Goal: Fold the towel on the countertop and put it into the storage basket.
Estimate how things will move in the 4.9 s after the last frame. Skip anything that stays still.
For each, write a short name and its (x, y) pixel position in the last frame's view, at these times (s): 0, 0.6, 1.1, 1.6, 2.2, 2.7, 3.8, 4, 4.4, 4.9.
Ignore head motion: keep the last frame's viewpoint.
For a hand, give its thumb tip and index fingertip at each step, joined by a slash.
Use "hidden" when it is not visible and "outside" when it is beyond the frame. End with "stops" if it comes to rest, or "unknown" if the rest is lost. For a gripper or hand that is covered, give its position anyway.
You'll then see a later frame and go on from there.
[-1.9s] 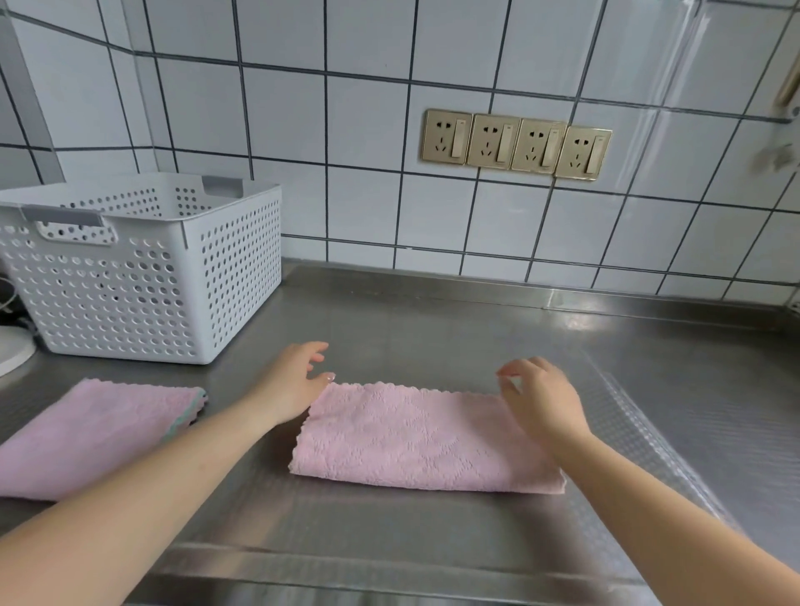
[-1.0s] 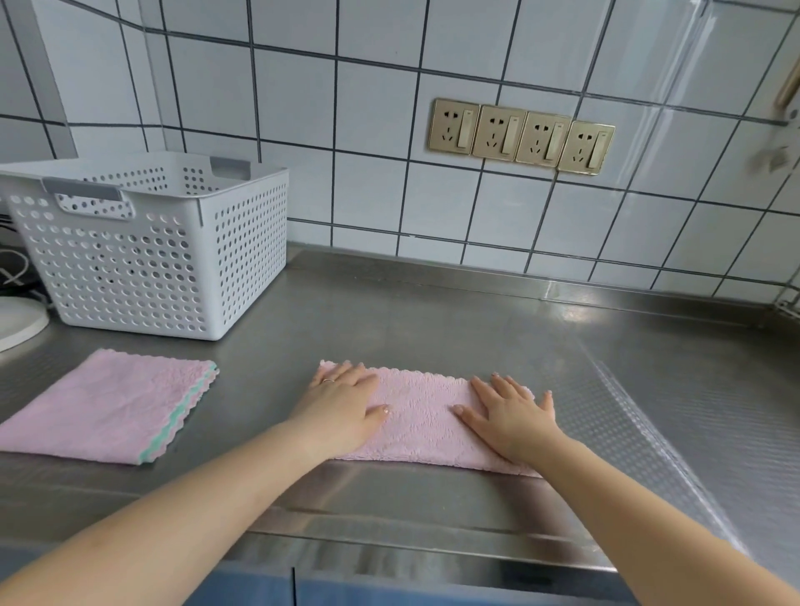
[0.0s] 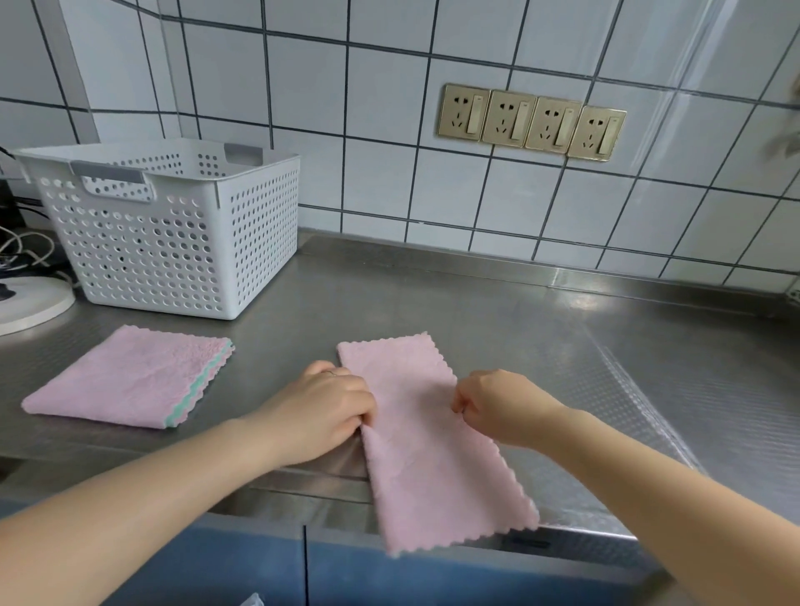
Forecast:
pink towel: (425, 437) (417, 467) (421, 404) (418, 397) (421, 399) (421, 400) (413, 393) (357, 377) (161, 346) (150, 368)
left hand: (351, 421)/(362, 429) (328, 516)/(393, 464) (368, 388)/(375, 360) (379, 358)/(357, 327) (388, 357)/(391, 335) (387, 340)/(391, 326) (372, 387)/(376, 356) (309, 369)/(320, 332) (92, 337)/(117, 297) (86, 366)/(108, 328)
right hand: (468, 403)/(453, 409) (502, 552)/(451, 468) (483, 401)/(478, 417) (460, 373)/(444, 386) (460, 367)/(469, 388) (472, 350)/(471, 339) (443, 410)/(443, 371) (393, 392)/(391, 362) (196, 359)/(213, 325) (181, 378)/(193, 355)

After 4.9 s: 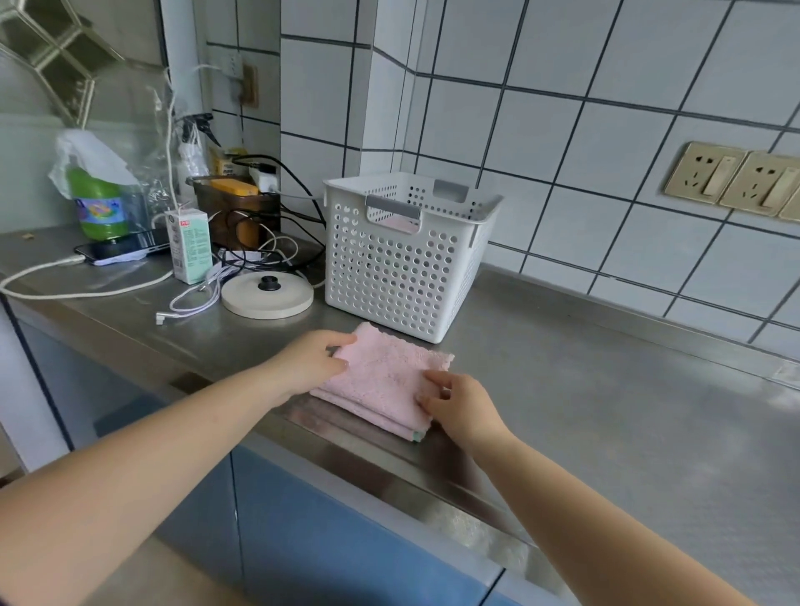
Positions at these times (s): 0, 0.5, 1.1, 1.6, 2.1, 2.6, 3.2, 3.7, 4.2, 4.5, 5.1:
pink towel: (384, 376) (393, 377) (397, 371) (535, 349) (586, 283) (581, 152) (432, 179) (422, 216) (422, 222) (422, 228) (416, 204)
pink towel with green edge: (369, 412) (377, 414) (387, 415) (538, 389) (599, 309) hidden hidden hidden hidden hidden hidden
left hand: (345, 363)/(357, 333) (381, 370)/(392, 342) (369, 351)/(382, 326) (508, 341)/(519, 309) (561, 275)/(550, 251) (552, 141)/(549, 150) (414, 166)/(417, 164) (402, 212)/(397, 194) (423, 215)/(420, 210) (422, 221)/(420, 218) (385, 161)/(390, 151)
right hand: (418, 395)/(420, 374) (386, 381)/(416, 356) (426, 390)/(436, 380) (569, 352)/(568, 346) (614, 294)/(610, 271) (617, 158)/(603, 137) (456, 190)/(449, 178) (445, 229)/(441, 223) (438, 226)/(446, 222) (437, 232)/(446, 229) (462, 176)/(484, 165)

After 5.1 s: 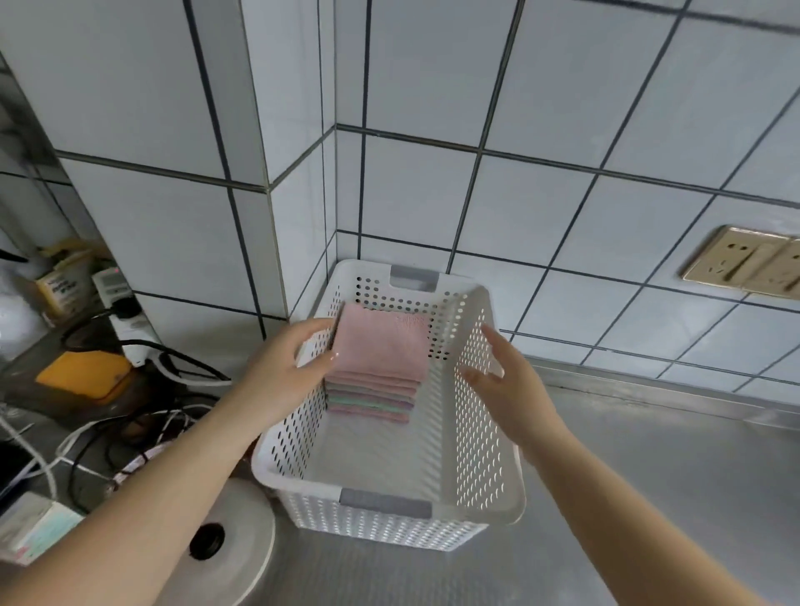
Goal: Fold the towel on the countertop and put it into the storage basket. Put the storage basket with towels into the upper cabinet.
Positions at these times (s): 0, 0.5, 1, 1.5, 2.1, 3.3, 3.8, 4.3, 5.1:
pink towel: (380, 342) (380, 342) (430, 380) outside hidden hidden hidden hidden hidden
white perforated storage basket: (392, 406) (388, 410) (428, 462) outside hidden hidden hidden hidden hidden
left hand: (335, 351)/(335, 314) (284, 443)/(312, 377) (297, 466)/(345, 396) outside unknown
right hand: (458, 365)/(480, 318) (495, 479)/(471, 425) outside/(515, 521) unknown

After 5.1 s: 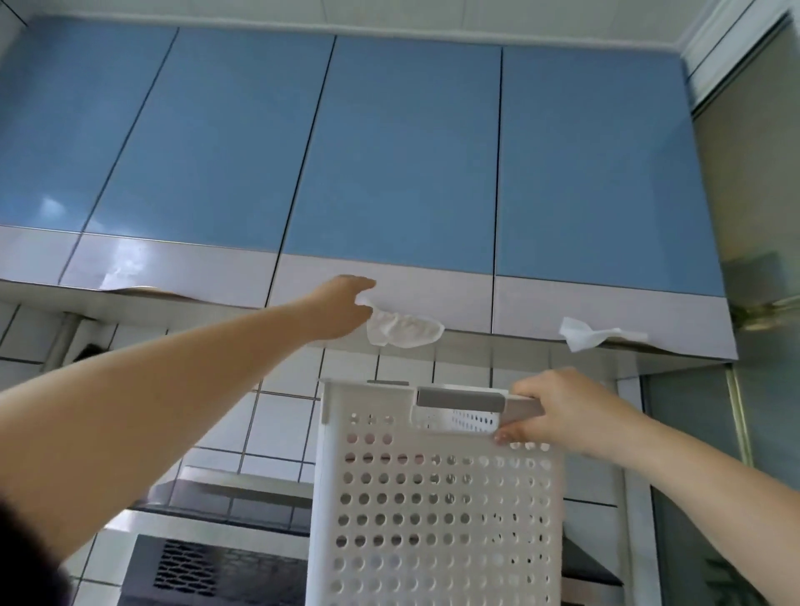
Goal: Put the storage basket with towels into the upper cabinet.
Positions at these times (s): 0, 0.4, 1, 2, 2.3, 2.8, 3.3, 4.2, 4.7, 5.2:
white perforated storage basket: (438, 494) (503, 487) (497, 485) (314, 435) (334, 428) (394, 382) (431, 156) (381, 218) (369, 242) (362, 249)
blue cabinet door: (398, 181) (407, 188) (407, 158) (195, 81) (206, 53) stops
left hand: (371, 302)/(370, 273) (375, 329)/(384, 310) (368, 295)/(348, 286) (184, 273)/(147, 253) (110, 551)/(208, 477) outside/(244, 454) (313, 270)/(311, 254) (329, 256)/(322, 259) (320, 307)/(319, 268) (341, 320)/(327, 272)
right hand: (485, 441)/(513, 427) (540, 438)/(563, 429) (526, 431)/(560, 420) (383, 360)/(418, 349) (390, 341)/(450, 323) (497, 257)/(536, 253) (512, 73)/(542, 55) (413, 269)/(450, 229) (405, 295)/(425, 263) (386, 300)/(410, 265)

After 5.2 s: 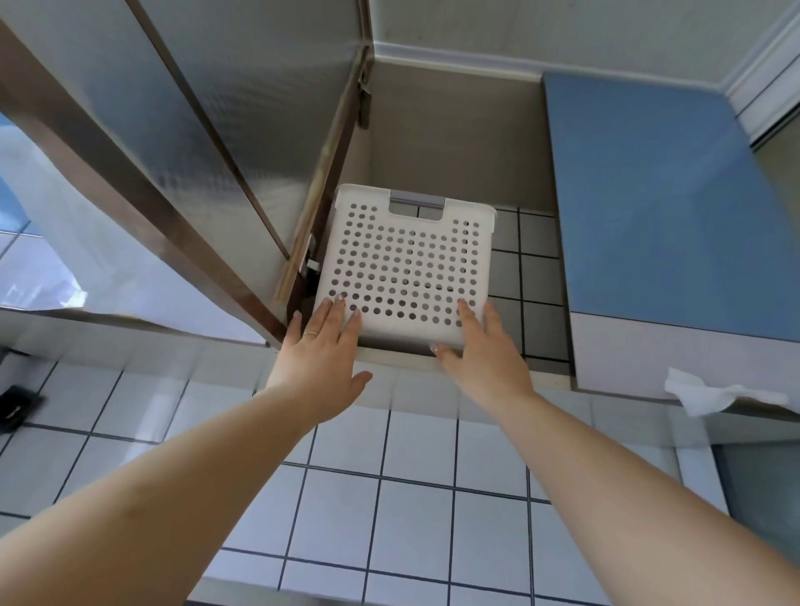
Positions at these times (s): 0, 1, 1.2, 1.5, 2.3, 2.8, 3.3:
blue cabinet door: (188, 131) (188, 131) (188, 131) (243, 34) (467, 177) (454, 202) (451, 202)
left hand: (371, 363)/(355, 299) (239, 374)/(226, 365) (154, 294)/(29, 235) (215, 275)/(146, 211) (470, 408)/(479, 332) (465, 423)/(478, 349) (470, 422)/(477, 354)
right hand: (434, 339)/(462, 294) (380, 362)/(374, 321) (325, 384)/(311, 335) (332, 395)/(311, 343) (608, 457)/(581, 375) (569, 451)/(548, 386) (566, 442)/(549, 390)

